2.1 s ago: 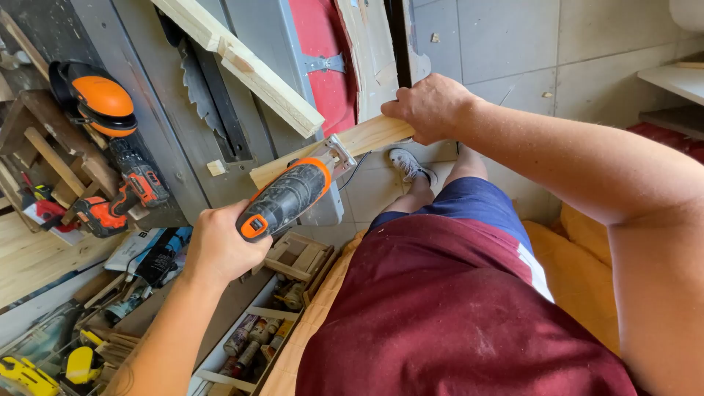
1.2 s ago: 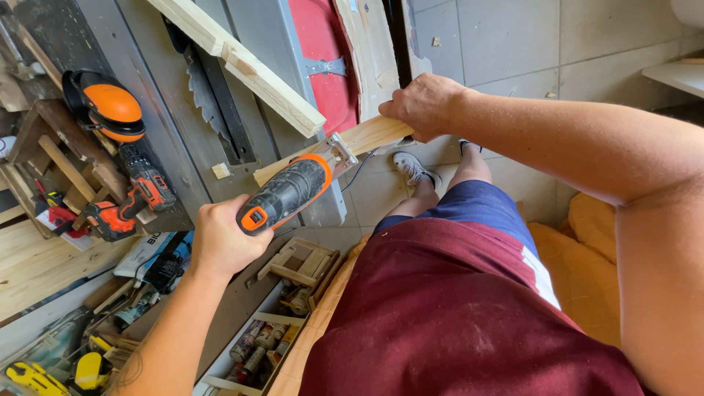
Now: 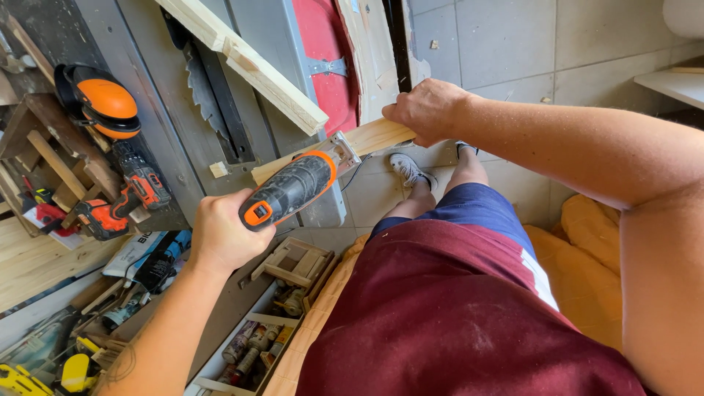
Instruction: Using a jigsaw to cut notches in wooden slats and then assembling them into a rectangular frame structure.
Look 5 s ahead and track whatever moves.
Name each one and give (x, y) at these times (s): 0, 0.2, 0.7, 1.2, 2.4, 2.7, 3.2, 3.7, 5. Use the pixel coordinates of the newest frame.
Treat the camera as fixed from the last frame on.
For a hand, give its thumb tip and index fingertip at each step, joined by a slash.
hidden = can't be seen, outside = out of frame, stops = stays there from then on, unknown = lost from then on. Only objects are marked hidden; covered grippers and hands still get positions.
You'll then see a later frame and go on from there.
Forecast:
orange and black jigsaw: (297, 185) (298, 184) (300, 184) (301, 180) (236, 249) (240, 264) (256, 267) (265, 271) (281, 273)
notched wooden slat: (356, 142) (356, 143) (358, 142) (359, 142) (336, 148) (337, 165) (336, 161) (338, 158) (344, 179)
left hand: (268, 219)/(259, 218) (271, 218)/(262, 215) (271, 218)/(262, 217) (273, 213)/(263, 213) (215, 298)/(204, 305) (223, 311)/(209, 321) (234, 311)/(229, 311) (247, 315)/(239, 317) (271, 305)/(259, 311)
right hand: (417, 137)/(401, 118) (415, 138)/(401, 120) (414, 138)/(400, 120) (416, 140)/(401, 122) (409, 170)/(407, 144) (400, 175)/(405, 191) (393, 189)/(406, 171) (401, 186)/(403, 154) (418, 164)/(403, 142)

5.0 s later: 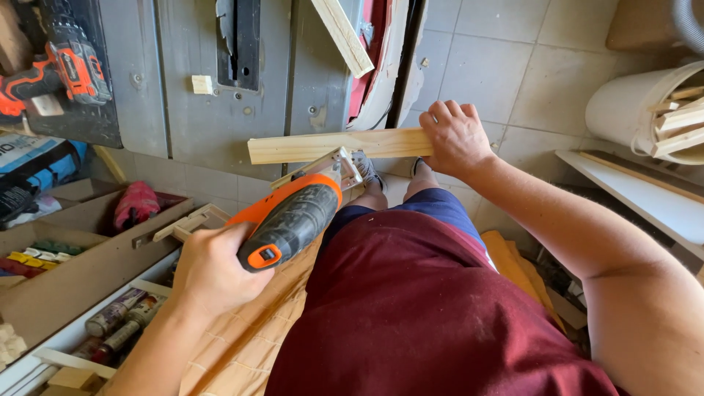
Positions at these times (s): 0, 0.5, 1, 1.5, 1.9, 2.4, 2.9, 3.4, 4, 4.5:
orange and black jigsaw: (295, 215) (320, 178) (317, 155) (316, 153) (316, 150) (317, 148) (325, 145) (328, 143) (331, 147) (281, 205)
notched wooden slat: (352, 144) (361, 136) (361, 126) (368, 128) (370, 128) (373, 127) (374, 125) (374, 123) (375, 123) (364, 128)
left hand: (273, 248)/(258, 251) (290, 214)/(269, 207) (282, 186)/(270, 182) (277, 182)/(270, 178) (276, 179)/(268, 175) (279, 175)/(273, 170) (287, 174)/(280, 169) (292, 175)/(284, 168) (292, 176)/(283, 174) (242, 252)/(241, 227)
right hand: (430, 152)/(427, 126) (425, 150)/(422, 119) (422, 137)/(408, 112) (424, 134)/(413, 119) (425, 136)/(415, 122) (423, 138)/(415, 124) (422, 138)/(417, 122) (420, 139)/(415, 122) (426, 135)/(419, 119) (424, 159)/(418, 154)

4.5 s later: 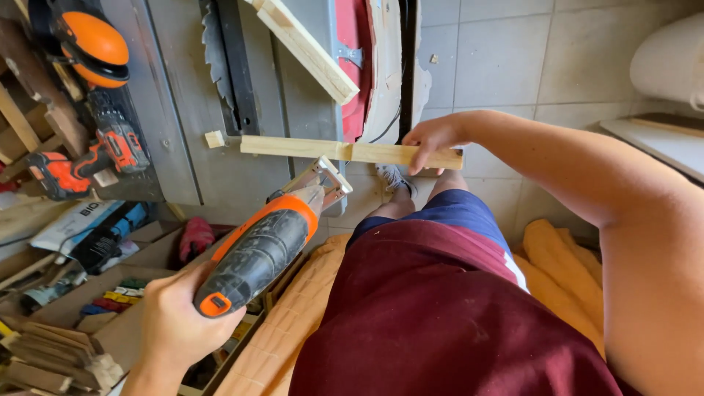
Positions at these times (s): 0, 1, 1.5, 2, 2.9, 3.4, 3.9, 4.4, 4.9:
orange and black jigsaw: (267, 244) (283, 193) (263, 227) (250, 299) (259, 300) (284, 256) (314, 224) (319, 229) (312, 248)
notched wooden slat: (351, 152) (369, 150) (353, 150) (294, 147) (293, 163) (337, 156) (336, 158) (335, 163) (338, 165)
left hand: (236, 292)/(231, 270) (249, 222)/(240, 224) (222, 268)/(216, 266) (237, 343)/(233, 325) (254, 335)/(248, 330) (270, 302)/(268, 292) (314, 274)/(304, 273) (321, 257)/(314, 266) (329, 277)/(322, 272)
right hand: (411, 173)/(408, 167) (441, 153)/(412, 129) (431, 124)/(406, 109) (261, 71)/(237, 97) (318, 164)/(310, 135) (397, 199)/(412, 175) (392, 210)/(405, 181) (386, 221)/(398, 191) (386, 218)/(397, 198)

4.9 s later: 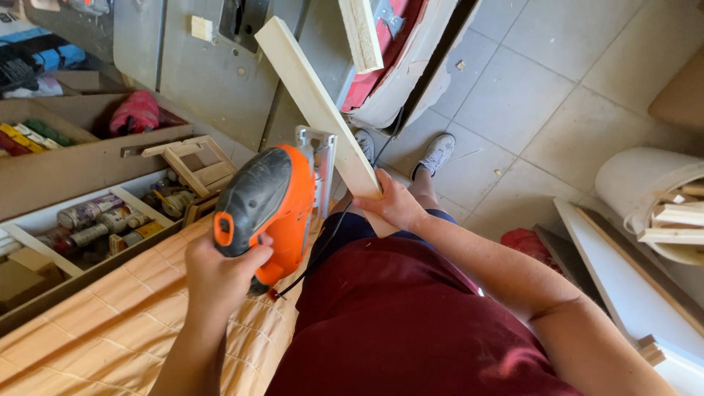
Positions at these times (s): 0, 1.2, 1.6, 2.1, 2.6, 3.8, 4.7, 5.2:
orange and black jigsaw: (272, 209) (174, 279) (183, 258) (163, 205) (152, 183) (131, 166) stops
notched wooden slat: (332, 128) (219, 137) (210, 139) (207, 138) stops
left hand: (276, 245)/(271, 237) (183, 316)/(180, 320) (194, 287)/(190, 297) (178, 228)/(180, 234) (166, 197)/(163, 204) (140, 171)/(141, 175) stops
right hand: (353, 204)/(372, 189) (266, 128)/(242, 102) (259, 134)/(224, 103) (253, 143)/(230, 106) (261, 145)/(233, 110) (266, 145)/(240, 117) stops

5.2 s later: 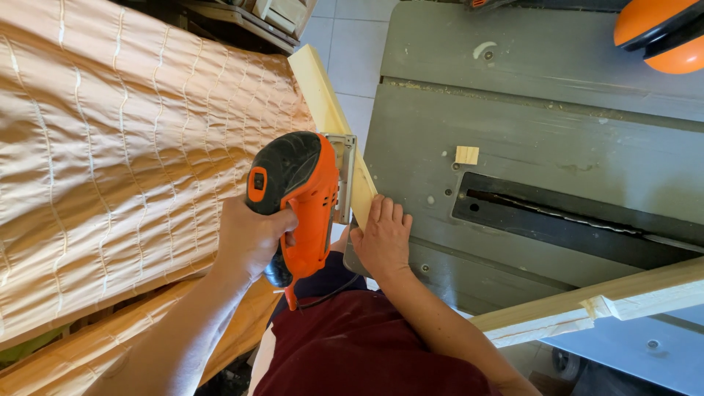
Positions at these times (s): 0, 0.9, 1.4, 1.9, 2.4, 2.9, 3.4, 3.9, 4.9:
orange and black jigsaw: (297, 201) (294, 206) (300, 218) (300, 216) (301, 213) (301, 212) (301, 210) stops
left hand: (295, 220)/(293, 225) (293, 225)/(290, 230) (304, 240)/(301, 243) (296, 241)/(293, 248) (298, 233)/(299, 238) (298, 227)/(299, 233) (301, 228)/(299, 237) (298, 225)/(298, 232) (298, 220)/(297, 229)

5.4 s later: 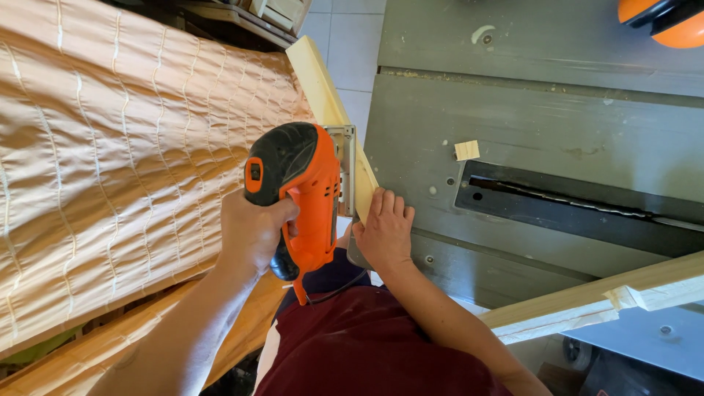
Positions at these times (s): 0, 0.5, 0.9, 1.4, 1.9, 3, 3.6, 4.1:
orange and black jigsaw: (298, 195) (298, 195) (297, 192) (252, 226) (201, 234) (236, 210) (269, 188) (276, 171)
notched wooden slat: (344, 134) (345, 133) (345, 133) (345, 144) (345, 143) (349, 177) (356, 166) (354, 166)
left hand: (299, 206)/(298, 215) (300, 206)/(300, 214) (299, 203)/(299, 213) (251, 253)/(241, 246) (196, 257)/(185, 259) (193, 239)/(195, 207) (204, 199)/(224, 185) (214, 180)/(240, 158)
right hand: (365, 226)/(379, 192) (363, 224)/(378, 191) (361, 223)/(378, 190) (363, 220)/(382, 189) (364, 217)/(389, 194) (385, 213)/(394, 189) (383, 198)/(396, 170) (382, 196)/(396, 170)

